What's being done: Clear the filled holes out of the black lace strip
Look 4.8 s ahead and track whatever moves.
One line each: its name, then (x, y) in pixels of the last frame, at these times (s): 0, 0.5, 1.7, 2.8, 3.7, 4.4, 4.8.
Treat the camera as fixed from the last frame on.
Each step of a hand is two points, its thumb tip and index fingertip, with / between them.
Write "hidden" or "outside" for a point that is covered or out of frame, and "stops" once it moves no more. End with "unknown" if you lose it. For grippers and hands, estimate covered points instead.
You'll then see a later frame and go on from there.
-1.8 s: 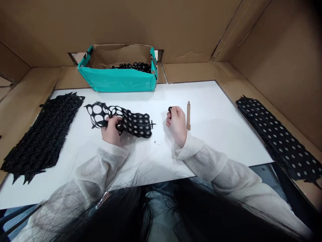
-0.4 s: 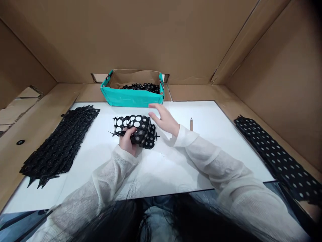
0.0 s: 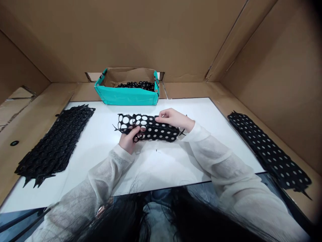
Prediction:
black perforated lace strip: (148, 128) (145, 135) (146, 141) stops
left hand: (140, 126)/(139, 128) (118, 124)/(111, 122) (154, 130)/(155, 131) (151, 132)/(151, 135) (150, 134)/(149, 132) (151, 133)/(149, 135) (152, 133)/(151, 136)
right hand: (155, 120)/(161, 124) (161, 130)/(161, 130) (156, 132)/(157, 130) (163, 127)/(158, 126) (166, 120)/(167, 122) (153, 136)/(158, 137) (154, 134)/(156, 136)

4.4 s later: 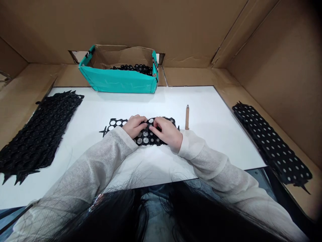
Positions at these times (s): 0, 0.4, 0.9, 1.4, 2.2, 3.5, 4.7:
left hand: (148, 124)/(146, 126) (149, 125)/(148, 127) (147, 124)/(147, 127) (149, 133)/(145, 130) (150, 124)/(148, 125) (148, 122)/(145, 124) (146, 122)/(143, 127)
right hand: (150, 128)/(156, 129) (151, 126)/(154, 129) (163, 113)/(163, 119) (161, 113)/(160, 118) (152, 123)/(157, 125) (162, 116)/(162, 119) (158, 118)/(154, 122)

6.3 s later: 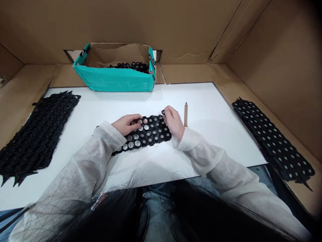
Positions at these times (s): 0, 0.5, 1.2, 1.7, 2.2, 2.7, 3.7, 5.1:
handful of small black rings: hidden (162, 114) hidden hidden hidden (174, 106) hidden hidden
left hand: (141, 125)/(141, 125) (146, 120)/(143, 122) (145, 120)/(148, 120) (146, 120)/(149, 120) (146, 120)/(149, 120) (143, 119)/(145, 119) (149, 125)/(147, 125) (148, 127)/(150, 121)

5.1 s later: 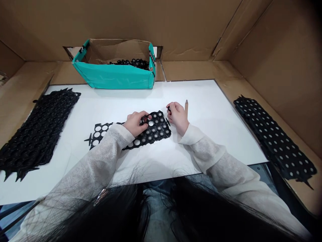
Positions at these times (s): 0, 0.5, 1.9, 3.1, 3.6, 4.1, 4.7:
handful of small black rings: hidden hidden (172, 106) hidden (179, 101) hidden hidden

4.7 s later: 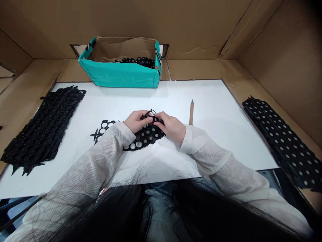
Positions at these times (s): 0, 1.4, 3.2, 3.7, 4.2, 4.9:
black perforated lace strip: (135, 134) (135, 133) (136, 133) (136, 132) (141, 128) (140, 132)
left hand: (155, 119)/(152, 121) (157, 119)/(154, 121) (155, 119)/(157, 119) (154, 114)/(156, 118) (151, 114)/(150, 114) (149, 121)/(150, 120)
right hand: (155, 122)/(155, 116) (159, 118)/(157, 117) (156, 37)/(156, 50) (137, 46)/(140, 60) (169, 109)/(171, 111) (148, 133)/(155, 128)

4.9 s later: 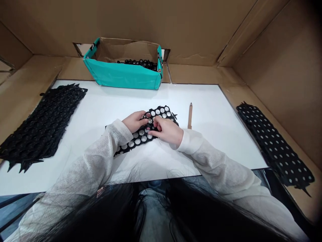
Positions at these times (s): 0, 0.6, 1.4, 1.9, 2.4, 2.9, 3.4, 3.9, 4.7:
left hand: (150, 121)/(151, 120) (150, 128)/(147, 130) (147, 120)/(146, 121) (147, 127)/(145, 124) (151, 126)/(149, 115) (151, 126)/(148, 120) (152, 125)/(149, 122) (153, 119)/(148, 121) (154, 118)/(149, 122)
right hand: (149, 133)/(156, 128) (152, 129)/(155, 128) (164, 111)/(161, 112) (157, 120)/(155, 121) (150, 127)/(153, 125) (157, 116)/(157, 118) (172, 108)/(169, 105) (157, 117)/(156, 120) unknown

